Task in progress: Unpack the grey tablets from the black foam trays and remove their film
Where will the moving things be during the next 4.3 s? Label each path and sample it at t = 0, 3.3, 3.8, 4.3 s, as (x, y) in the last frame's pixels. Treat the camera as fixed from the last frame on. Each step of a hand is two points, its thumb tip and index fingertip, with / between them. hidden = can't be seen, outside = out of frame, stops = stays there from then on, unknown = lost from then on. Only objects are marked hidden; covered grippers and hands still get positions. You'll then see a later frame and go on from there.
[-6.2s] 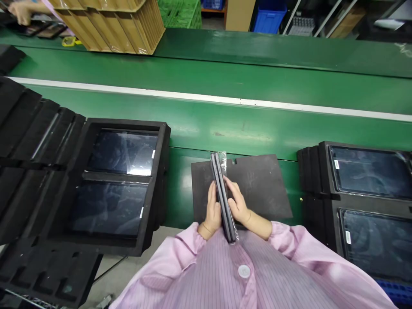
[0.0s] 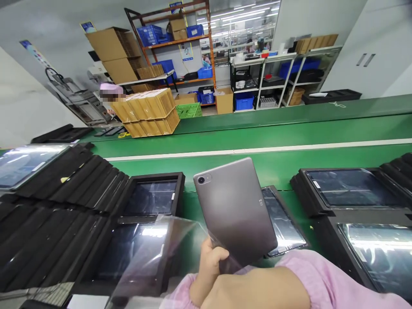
black foam tray: (140, 221) (140, 221) (140, 221) (129, 248)
grey tablet: (129, 251) (129, 251) (129, 251) (117, 274)
grey tablet: (150, 197) (150, 197) (150, 197) (146, 210)
clear plastic film with label: (129, 251) (129, 251) (129, 251) (117, 274)
clear plastic film with label: (150, 197) (150, 197) (150, 197) (146, 210)

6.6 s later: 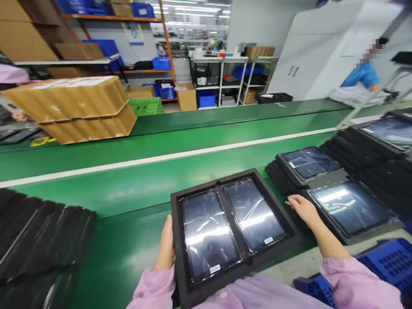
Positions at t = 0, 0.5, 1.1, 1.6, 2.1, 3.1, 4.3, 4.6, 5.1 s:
black foam tray: (232, 225) (233, 198) (226, 225) (233, 227) (232, 226) (231, 220) stops
grey tablet: (207, 234) (216, 201) (208, 231) (211, 233) (210, 234) (210, 217) stops
grey tablet: (254, 214) (248, 195) (254, 208) stops
clear plastic film with label: (207, 234) (207, 233) (207, 231) (211, 234) (211, 235) (205, 220) (209, 216) stops
clear plastic film with label: (254, 214) (248, 195) (254, 208) (254, 207) (255, 209) (255, 206) (255, 206) (256, 207) (261, 235)
right hand: (284, 197)/(278, 200) (204, 188)/(208, 186) (212, 191)/(212, 191) (215, 196)/(212, 195) (215, 193)/(214, 192) (221, 220)/(222, 225) (252, 180)/(250, 177) (252, 179)/(249, 178) (284, 237)/(278, 240)

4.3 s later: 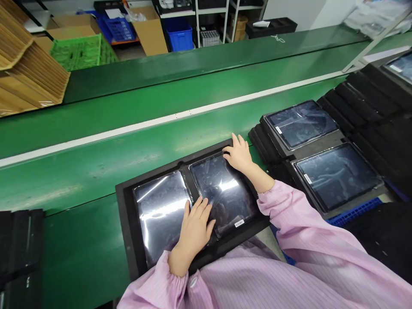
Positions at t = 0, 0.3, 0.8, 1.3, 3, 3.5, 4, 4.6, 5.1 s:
grey tablet: (164, 216) (164, 216) (164, 216) (164, 216) hidden hidden (176, 225) (171, 264) (174, 212)
grey tablet: (223, 191) (223, 191) (223, 191) (223, 191) hidden hidden (135, 282) outside (152, 199)
clear plastic film with label: (223, 191) (224, 191) (227, 225) (216, 193) hidden hidden hidden hidden hidden
left hand: (211, 218)/(211, 206) (211, 217)/(211, 206) (208, 215)/(207, 203) (194, 195)/(198, 175) unknown
right hand: (225, 155)/(222, 152) (224, 155)/(222, 153) (249, 234)/(243, 236) (255, 209)/(236, 212) unknown

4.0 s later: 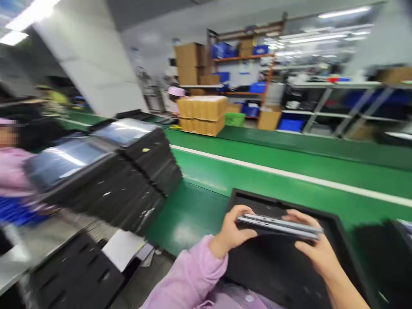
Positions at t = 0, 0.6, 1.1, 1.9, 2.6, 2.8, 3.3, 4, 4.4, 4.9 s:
grey tablet: (278, 228) (269, 247) (262, 225) (265, 245) (263, 245) (263, 246) (265, 246) (266, 240) (275, 230) (278, 239)
grey tablet: (280, 222) (277, 229) (272, 200) (273, 232) (273, 228) (273, 228) (274, 227) (275, 228) (288, 222) (294, 233)
left hand: (261, 237)/(252, 216) (259, 241)/(256, 221) (248, 205)/(248, 211) (269, 191)/(268, 185) (269, 189)/(268, 184) (270, 190)/(268, 185) (271, 194)/(269, 185) (270, 204)/(267, 187) (281, 229)/(286, 206) (277, 186)/(285, 184)

